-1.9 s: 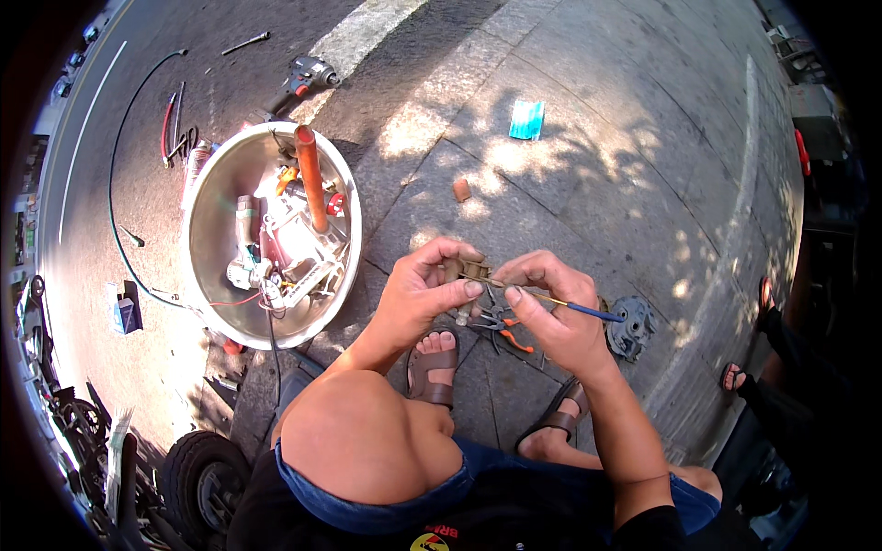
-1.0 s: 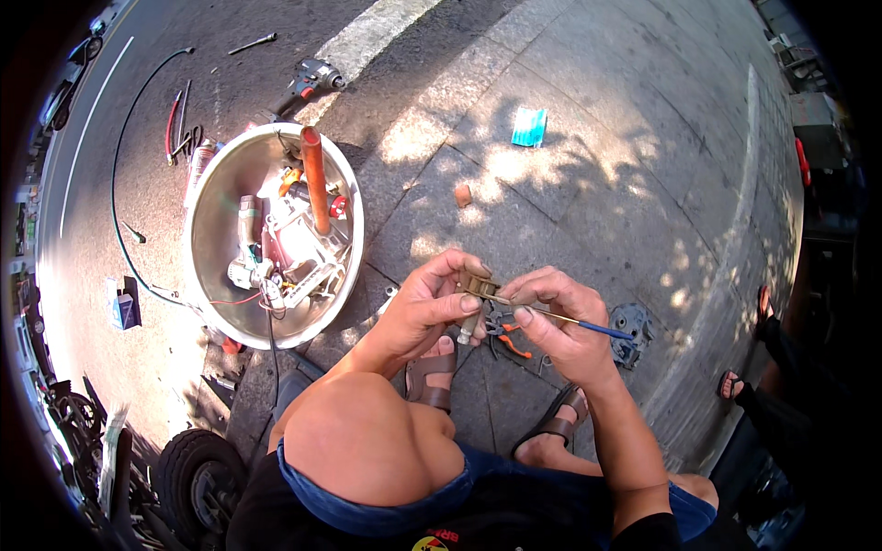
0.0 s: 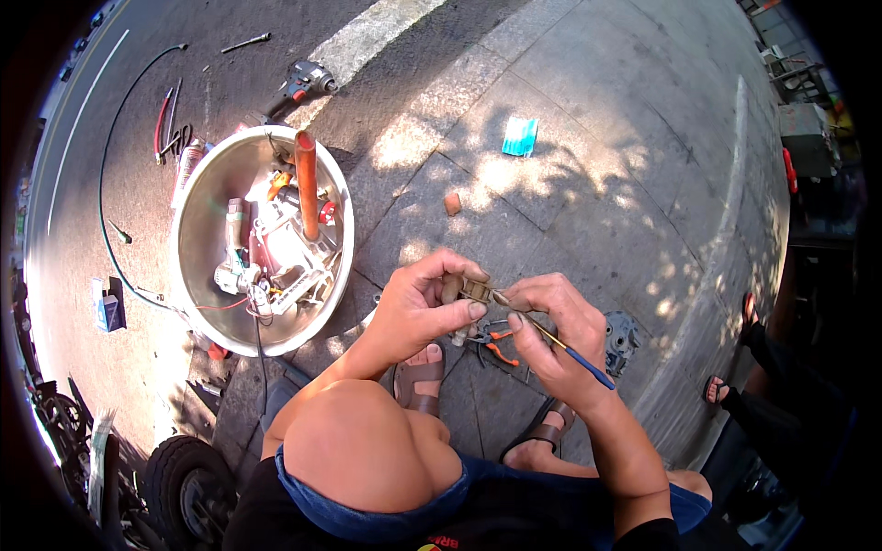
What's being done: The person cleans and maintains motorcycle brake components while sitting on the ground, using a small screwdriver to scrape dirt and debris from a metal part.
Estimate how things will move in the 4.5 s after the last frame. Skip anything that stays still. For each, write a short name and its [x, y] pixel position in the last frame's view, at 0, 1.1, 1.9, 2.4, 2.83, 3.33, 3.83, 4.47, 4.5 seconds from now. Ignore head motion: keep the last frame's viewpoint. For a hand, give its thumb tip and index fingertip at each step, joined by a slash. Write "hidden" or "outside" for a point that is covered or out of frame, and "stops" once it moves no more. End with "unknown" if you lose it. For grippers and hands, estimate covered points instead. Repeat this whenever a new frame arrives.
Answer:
small blue-handled screwdriver: [554, 339] [548, 331] [541, 333] [542, 333] [546, 331] [544, 325] [549, 319] [520, 315] [517, 317]
left hand: [479, 307]/[479, 275] [468, 307]/[472, 279] [465, 305]/[469, 278] [470, 305]/[475, 280] [473, 304]/[479, 279] [476, 305]/[477, 279] [483, 303]/[483, 279] [465, 294]/[471, 275] [465, 295]/[471, 276]
right hand: [517, 316]/[522, 299] [509, 317]/[508, 303] [501, 314]/[505, 298] [504, 322]/[508, 306] [507, 315]/[508, 301] [508, 319]/[508, 303] [514, 310]/[514, 294] [494, 302]/[499, 290] [492, 304]/[497, 292]

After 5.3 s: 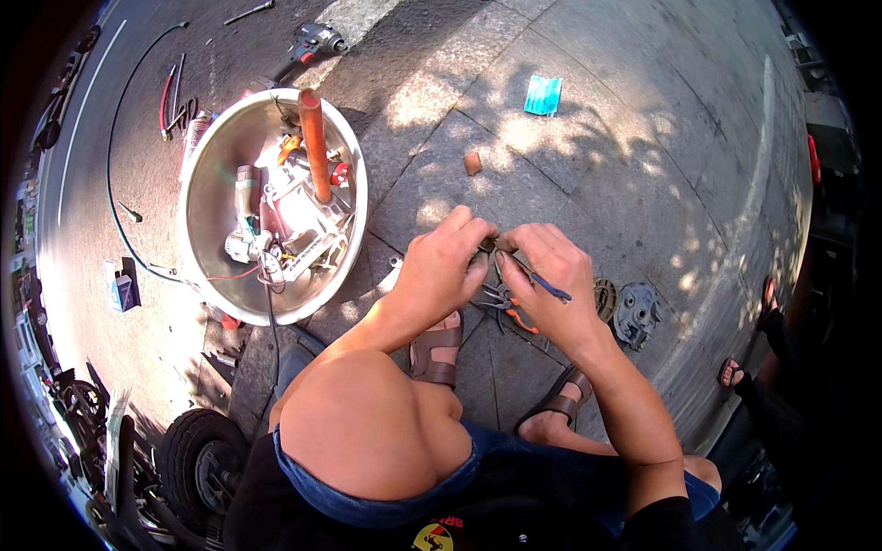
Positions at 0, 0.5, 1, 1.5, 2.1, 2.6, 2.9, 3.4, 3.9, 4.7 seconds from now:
small blue-handled screwdriver: [529, 273] [568, 266] [596, 240] [707, 294] [802, 378] [799, 370] [793, 370] [791, 350] [832, 343] [790, 337]
dirty metal brake cam shaft: [488, 248] [499, 241] [548, 210] [651, 261] [811, 337] [807, 333] [797, 334] [789, 304] [778, 308] [750, 292]
left hand: [484, 261]/[489, 238] [505, 247]/[509, 220] [533, 208]/[524, 189] [634, 268]/[627, 217] [812, 327]/[811, 307] [801, 336]/[805, 316] [791, 337]/[794, 316] [781, 301]/[779, 268] [787, 310]/[786, 268] [757, 308]/[752, 262]
right hand: [505, 262]/[514, 253] [547, 245]/[530, 234] [548, 238]/[542, 208] [654, 315]/[680, 237] [797, 354]/[826, 332] [792, 352]/[822, 325] [782, 357]/[811, 326] [785, 328]/[804, 297] [828, 337]/[812, 313] [775, 317]/[785, 308]

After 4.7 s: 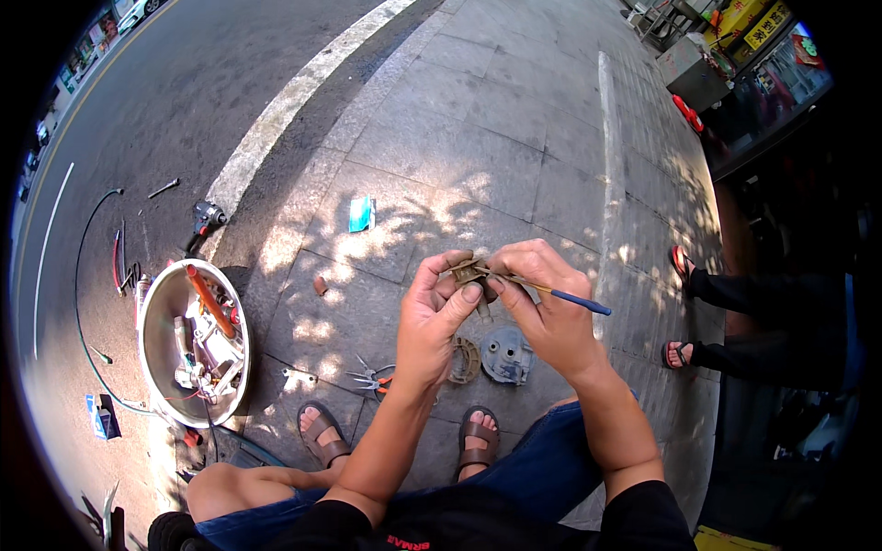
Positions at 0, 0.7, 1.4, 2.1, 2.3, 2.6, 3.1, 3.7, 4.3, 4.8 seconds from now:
small blue-handled screwdriver: [540, 288] [531, 283] [522, 303] [503, 303] [511, 299] [514, 292] [516, 288] [505, 304] [507, 294] [507, 297]
dirty metal brake cam shaft: [471, 280] [470, 263] [463, 266] [456, 263] stops
left hand: [479, 288]/[469, 256] [471, 277]/[469, 246] [460, 291]/[439, 261] [444, 280]/[432, 263] [444, 279]/[434, 263] [445, 284]/[433, 258] [440, 285]/[432, 258] [437, 283]/[431, 258] stops
right hand: [499, 283]/[501, 270] [496, 279]/[500, 264] [480, 290]/[483, 274] [468, 285]/[466, 271] [474, 281]/[473, 269] [469, 283]/[471, 269] [468, 287]/[471, 273] [465, 287]/[466, 273] [466, 278]/[468, 264] [464, 280]/[466, 266]

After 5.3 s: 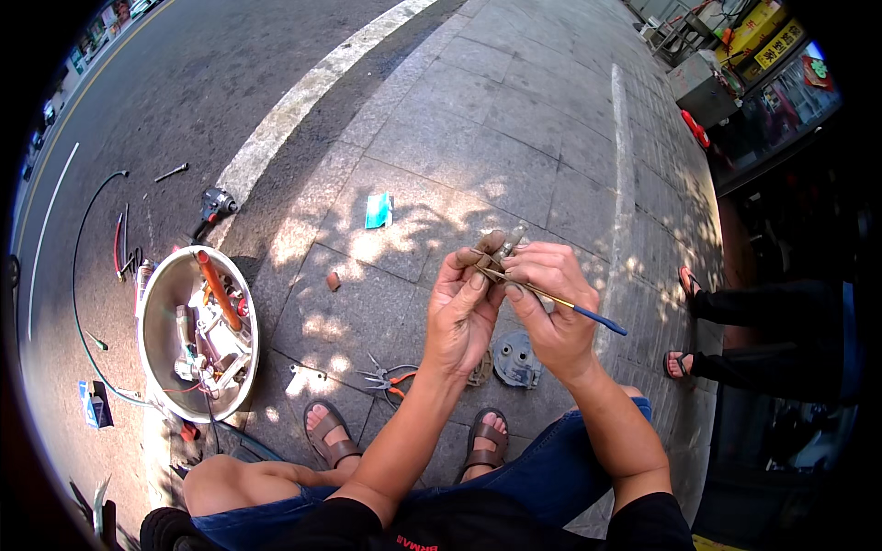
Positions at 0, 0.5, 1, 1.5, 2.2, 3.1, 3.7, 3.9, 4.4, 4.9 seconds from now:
small blue-handled screwdriver: [558, 300] [559, 296] [551, 304] [544, 301] [548, 299] [540, 296] [560, 299] [560, 304] [557, 307] [557, 298]

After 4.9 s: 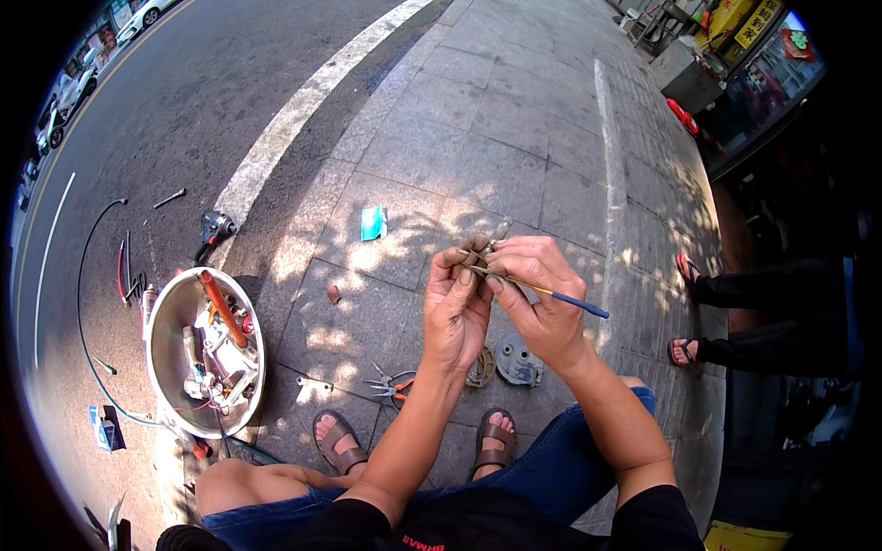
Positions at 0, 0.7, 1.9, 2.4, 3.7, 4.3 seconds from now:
small blue-handled screwdriver: [542, 289] [545, 291] [562, 282] [549, 293] [577, 271] [585, 260]
dirty metal brake cam shaft: [480, 256] [479, 254] [489, 268] [482, 265] [490, 266] [504, 267]
left hand: [467, 272]/[459, 254] [467, 273]/[459, 254] [471, 275]/[471, 256] [464, 273]/[464, 254] [480, 280]/[469, 246] [512, 283]/[497, 248]
right hand: [496, 278]/[500, 262] [497, 279]/[503, 264] [513, 276]/[518, 260] [502, 283]/[505, 269] [525, 271]/[523, 261] [540, 260]/[535, 250]

